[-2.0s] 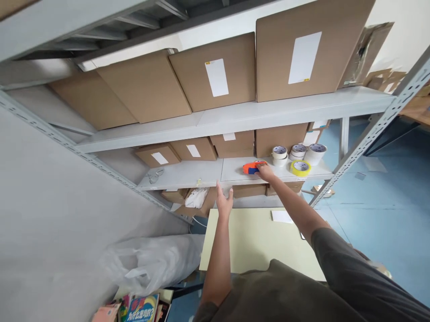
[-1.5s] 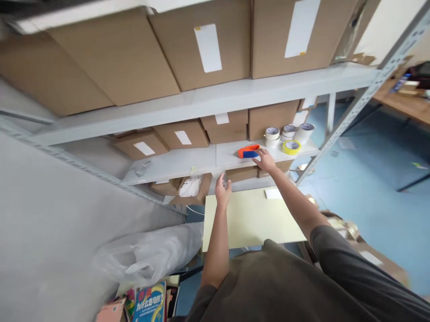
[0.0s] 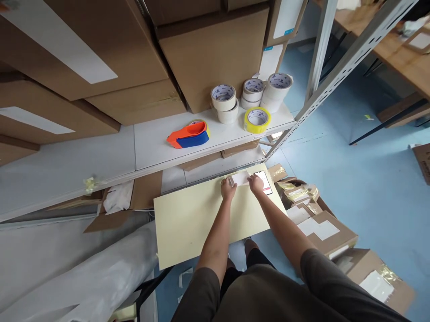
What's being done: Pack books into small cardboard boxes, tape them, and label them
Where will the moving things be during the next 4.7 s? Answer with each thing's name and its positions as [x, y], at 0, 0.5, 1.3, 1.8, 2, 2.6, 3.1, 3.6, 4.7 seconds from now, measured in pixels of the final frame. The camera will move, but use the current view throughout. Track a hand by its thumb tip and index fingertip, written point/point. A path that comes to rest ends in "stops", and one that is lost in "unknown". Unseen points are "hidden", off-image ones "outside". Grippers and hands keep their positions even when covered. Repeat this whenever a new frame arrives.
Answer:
white paper label: [241, 179] [250, 181] [263, 176] [264, 178] [261, 180] [264, 183] stops
left hand: [235, 184]/[230, 176] [240, 185]/[240, 181] [245, 178]/[242, 174] [230, 190]/[228, 180] [228, 198]/[225, 187] [207, 204]/[202, 195] [101, 317]/[90, 308] outside outside
right hand: [248, 178]/[248, 181] [258, 180]/[259, 183] [270, 178]/[270, 179] [269, 177]/[270, 181] [266, 178]/[268, 180] [244, 178]/[243, 171] [137, 256]/[136, 240] outside outside

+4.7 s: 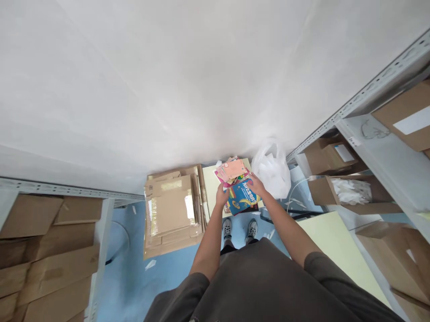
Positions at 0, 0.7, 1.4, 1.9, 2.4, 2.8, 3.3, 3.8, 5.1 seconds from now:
small pink book: [233, 169] [229, 171] [314, 213] outside outside outside outside outside [341, 263]
right hand: [246, 183]/[245, 173] [235, 175]/[236, 168] [329, 233]/[331, 225] outside outside outside outside outside [348, 276]/[345, 274]

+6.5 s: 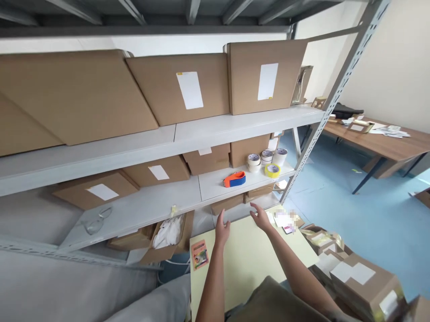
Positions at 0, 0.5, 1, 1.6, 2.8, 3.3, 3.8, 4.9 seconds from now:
orange and blue tape dispenser: [234, 180] [235, 180] [244, 196] [277, 242] [292, 248] stops
left hand: [228, 220]/[224, 209] [231, 218]/[227, 208] [230, 227]/[229, 216] [235, 253]/[233, 242] outside outside outside outside
right hand: [251, 212]/[248, 204] [240, 183]/[236, 178] [249, 202]/[246, 198] [281, 248]/[279, 247] [219, 274]/[210, 264] outside outside outside

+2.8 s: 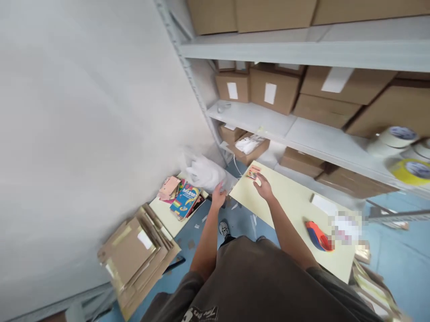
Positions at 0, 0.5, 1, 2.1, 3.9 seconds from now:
long white foam wrapping sheet: hidden hidden hidden [180, 168] [209, 164]
left hand: [226, 189]/[223, 181] [187, 186]/[181, 180] [184, 180]/[183, 174] [179, 166]/[176, 158] [196, 160]/[198, 160]
right hand: [254, 183]/[253, 174] [207, 181]/[205, 173] [198, 176]/[199, 171] [183, 163]/[186, 163] [225, 168]/[229, 170]

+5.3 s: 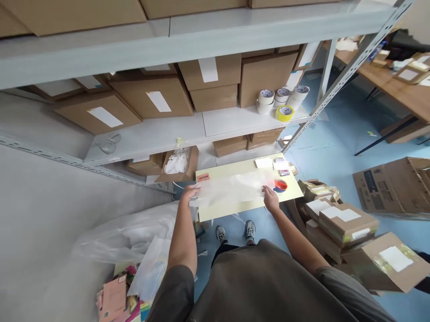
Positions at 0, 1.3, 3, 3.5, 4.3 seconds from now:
small pink book: [203, 178] [203, 178] [202, 185] [214, 197] [226, 194]
long white foam wrapping sheet: [232, 190] [249, 191] [235, 195] [245, 191] [247, 195]
left hand: [204, 188]/[200, 187] [236, 204]/[231, 194] [198, 192]/[198, 189] [210, 206]/[207, 204] [234, 205]/[234, 200]
right hand: [268, 196]/[261, 191] [278, 189]/[279, 187] [206, 188]/[207, 185] [221, 201]/[221, 196] [231, 195]/[231, 197]

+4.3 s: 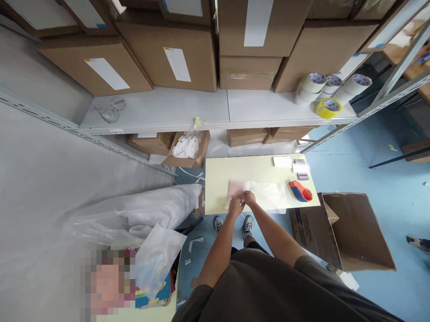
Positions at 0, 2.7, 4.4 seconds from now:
small pink book: [236, 190] [236, 187] [212, 170]
long white foam wrapping sheet: [261, 195] [251, 192] [212, 174]
left hand: [244, 202]/[245, 197] [233, 193]/[230, 190] [207, 174]/[207, 170]

